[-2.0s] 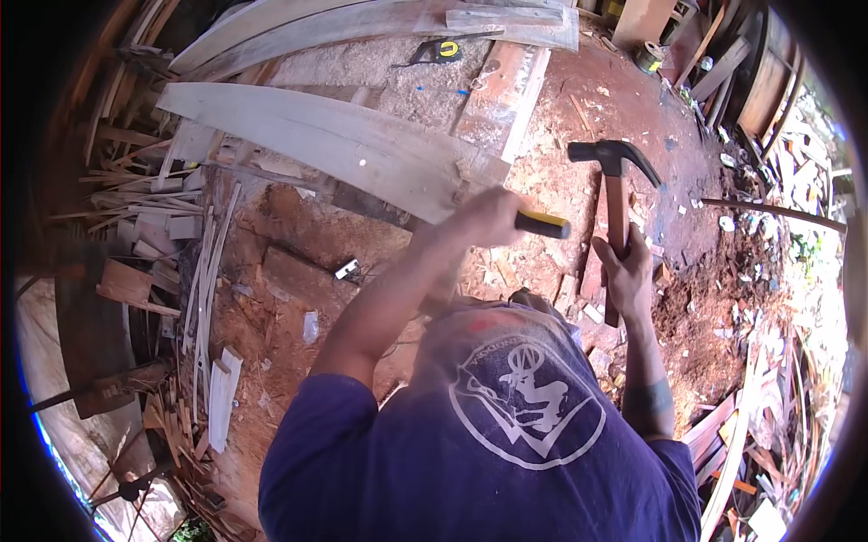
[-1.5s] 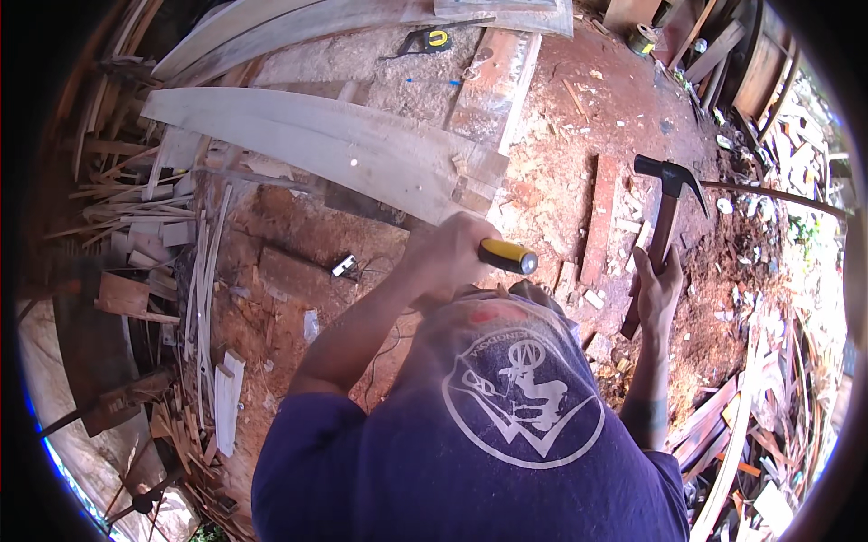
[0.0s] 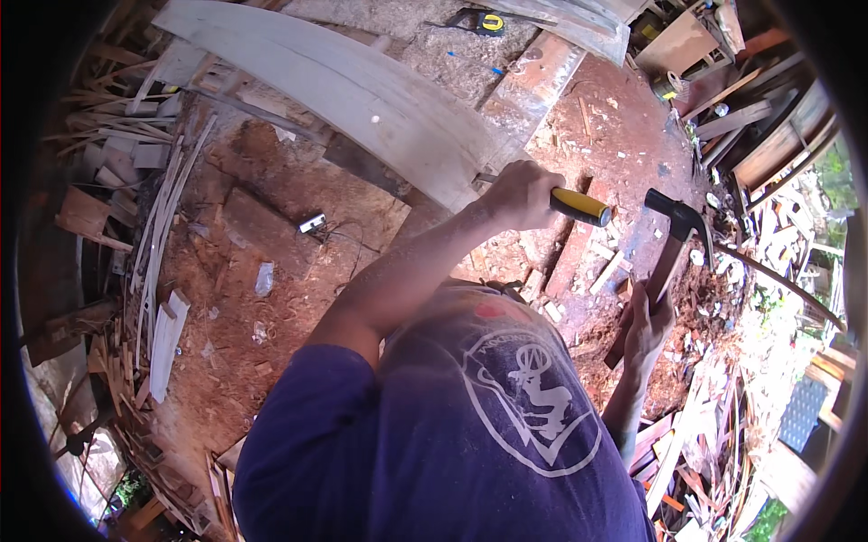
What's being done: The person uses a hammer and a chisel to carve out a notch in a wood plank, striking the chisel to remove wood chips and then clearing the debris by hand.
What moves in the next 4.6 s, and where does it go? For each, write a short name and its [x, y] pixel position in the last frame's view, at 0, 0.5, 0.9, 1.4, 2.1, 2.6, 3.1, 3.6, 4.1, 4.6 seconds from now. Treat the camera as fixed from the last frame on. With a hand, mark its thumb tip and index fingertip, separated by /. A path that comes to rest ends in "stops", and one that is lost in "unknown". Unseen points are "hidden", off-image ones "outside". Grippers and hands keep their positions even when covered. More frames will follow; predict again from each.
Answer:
claw hammer with wooden handle: [667, 260] [741, 317] [781, 406] [772, 392] [652, 246] [668, 279] [673, 321] [677, 312] [664, 314] [666, 308]
chisel with yellow and black handle: [553, 198] [548, 184] [556, 188] [552, 186] [527, 182] [519, 177] [523, 122] [527, 147] [554, 220] [554, 191]
left hand: [552, 203]/[551, 200] [552, 188]/[543, 190] [558, 192]/[550, 192] [552, 194]/[547, 192] [551, 195]/[535, 189] [533, 203]/[511, 200] [539, 140]/[522, 145] [549, 162]/[531, 170] [555, 218]/[551, 217] [556, 195]/[553, 193]
right hand: [641, 282]/[639, 286] [664, 303]/[661, 305] [755, 349]/[727, 353] [735, 338]/[718, 329] [628, 273]/[631, 283] [637, 295]/[636, 301] [643, 327]/[644, 332] [645, 318]/[647, 319] [635, 320]/[636, 322] [635, 315]/[638, 319]

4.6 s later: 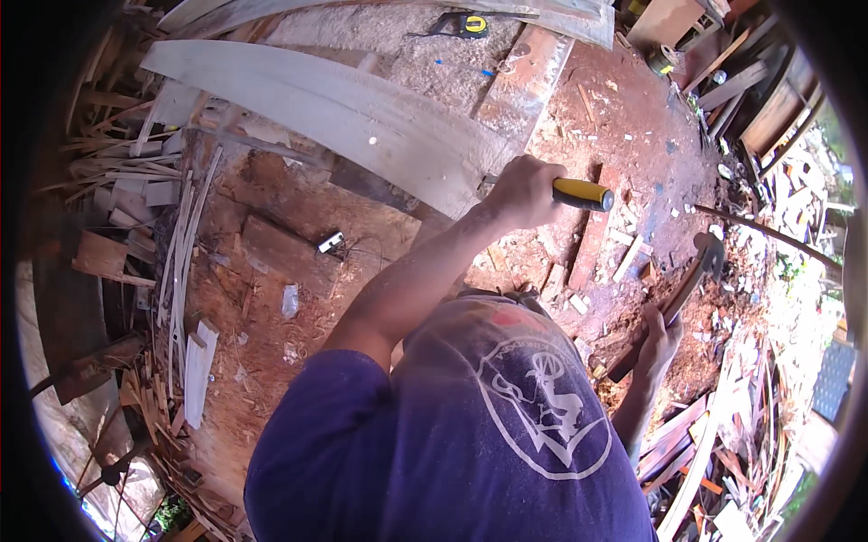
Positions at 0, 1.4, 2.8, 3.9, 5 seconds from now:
claw hammer with wooden handle: [682, 295] [694, 272] [689, 281] [696, 221] [677, 315]
chisel with yellow and black handle: [556, 190] [530, 107] [555, 205] [549, 171] [487, 219]
left hand: [559, 194]/[556, 192] [553, 128]/[536, 130] [556, 208]/[547, 206] [553, 177]/[549, 179] [520, 215]/[507, 214]
right hand: [651, 305]/[656, 309] [663, 292]/[665, 295] [655, 297]/[660, 299] [670, 263]/[673, 267] [645, 325]/[649, 331]

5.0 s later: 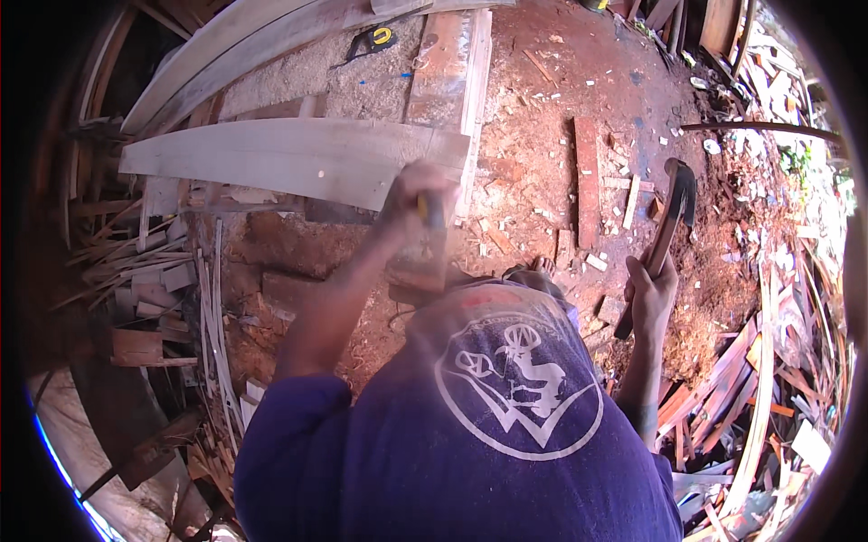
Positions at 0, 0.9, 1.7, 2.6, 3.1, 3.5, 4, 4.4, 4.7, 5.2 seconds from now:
claw hammer with wooden handle: [665, 236] [650, 208] [692, 70] [637, 20] [615, 112] [656, 187] [656, 198] [653, 200] [643, 217] [636, 208]
chisel with yellow and black handle: [427, 206] [390, 140] [430, 139] [431, 144] [438, 108] [409, 211] [400, 181] [372, 4] [422, 112] [428, 105]
left hand: [457, 191]/[445, 195] [426, 135]/[407, 155] [453, 139]/[438, 156] [458, 147]/[443, 160] [461, 116]/[446, 134] [439, 193]/[423, 207] [437, 160]/[420, 179] outside [453, 113]/[441, 118] [453, 117]/[449, 117]
right hand: [632, 257]/[640, 263] [619, 231]/[628, 235] [637, 117]/[636, 119] [578, 83]/[594, 93] [598, 163]/[614, 167] [631, 220]/[637, 224] [631, 224]/[639, 229] [628, 224]/[635, 229] [619, 238]/[626, 242] [612, 233]/[620, 236]

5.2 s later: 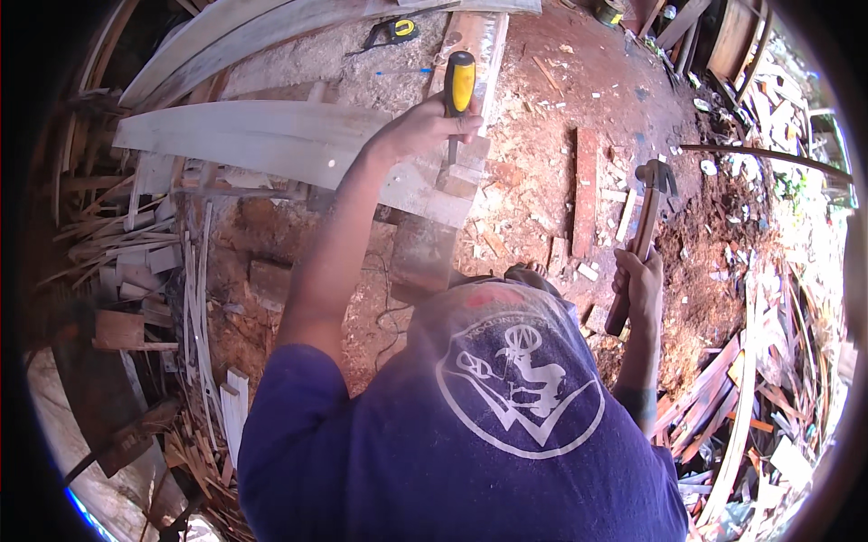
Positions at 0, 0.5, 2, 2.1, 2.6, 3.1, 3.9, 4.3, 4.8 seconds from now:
claw hammer with wooden handle: [646, 228] [643, 230] [693, 122] [756, 70] [735, 49] [698, 47] [577, 92] [511, 203] [508, 206]
chisel with yellow and black handle: [457, 106] [446, 97] [459, 110] [455, 111] [449, 105] [448, 105] [423, 116] [409, 138] [343, 156]
left hand: [482, 121]/[476, 120] [482, 98]/[468, 112] [493, 109]/[475, 127] [489, 110]/[472, 130] [481, 106]/[466, 130] [478, 104]/[465, 125] [457, 104]/[445, 124] [436, 122]/[425, 141] [349, 126]/[355, 147]
right hand: [621, 249]/[627, 253] [617, 252]/[627, 253] [668, 159]/[678, 168] [710, 77]/[716, 87] outside [659, 28]/[656, 9] [599, 155]/[606, 147] [519, 228]/[532, 229] [532, 223]/[542, 227]

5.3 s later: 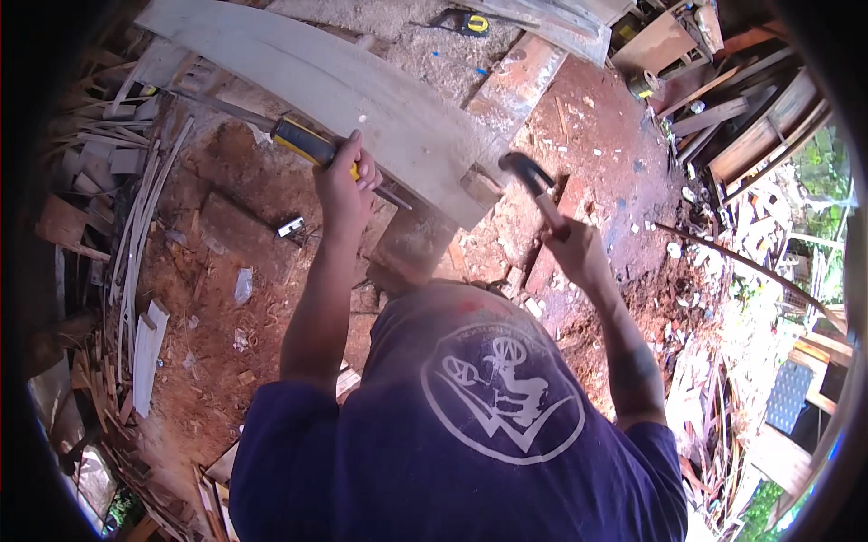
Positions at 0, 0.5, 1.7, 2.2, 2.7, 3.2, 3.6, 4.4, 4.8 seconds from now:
claw hammer with wooden handle: [545, 201] [529, 216] [508, 224] [522, 242] [547, 290] [556, 289] [557, 285] [566, 308] [572, 334]
chisel with yellow and black handle: [332, 160] [337, 151] [359, 179] [390, 190] [470, 195] [402, 91] [453, 174] [545, 267] [550, 254]
left hand: [356, 134]/[350, 157] [366, 125]/[358, 148] [390, 173]/[380, 182] [419, 192]/[390, 200] [475, 206]/[470, 175] [420, 113]/[406, 98] [460, 191]/[443, 174] [538, 268]/[545, 261] [543, 259]/[552, 247]
right hand: [553, 235]/[555, 243] [543, 245]/[547, 247] [532, 249]/[530, 254] [526, 275]/[523, 271] [539, 305]/[538, 313] [544, 303]/[541, 307] [549, 304]/[543, 304] [552, 317]/[548, 331] [555, 339]/[550, 352]

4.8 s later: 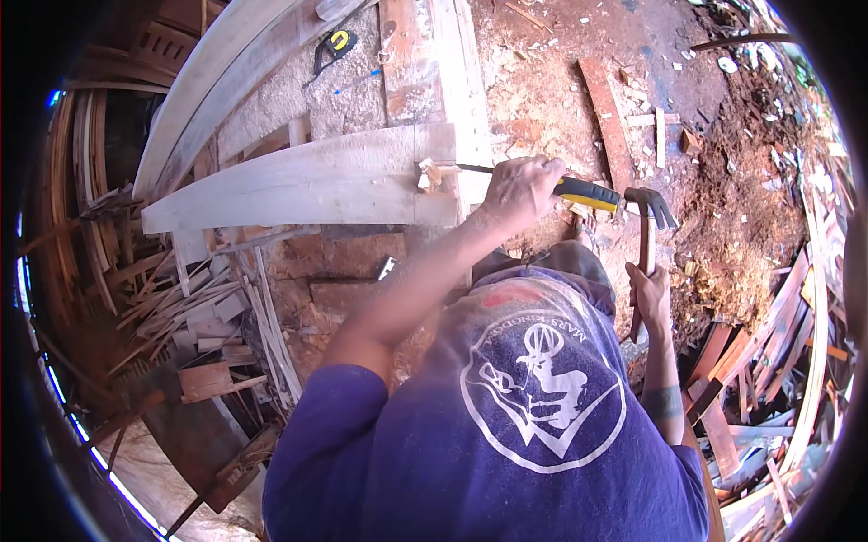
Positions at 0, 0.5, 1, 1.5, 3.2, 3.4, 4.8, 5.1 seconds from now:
claw hammer with wooden handle: [647, 248] [642, 242] [656, 234] [676, 238] [666, 199] [649, 181] [439, 79] [439, 79]
chisel with yellow and black handle: [556, 186] [556, 182] [557, 168] [555, 172] [354, 168] [285, 221] [398, 259] [539, 200]
left hand: [553, 195]/[552, 179] [555, 179]/[554, 171] [550, 172]/[554, 152] [549, 180]/[553, 158] [402, 158]/[396, 166] [276, 194]/[286, 208] [403, 260]/[392, 256] [474, 216]/[446, 204]
right hand: [631, 264]/[634, 279] [625, 256]/[630, 270] [640, 252]/[641, 258] [643, 250]/[640, 259] [642, 224]/[650, 228] [633, 208]/[641, 213] [389, 179]/[410, 171] [563, 231]/[569, 214]

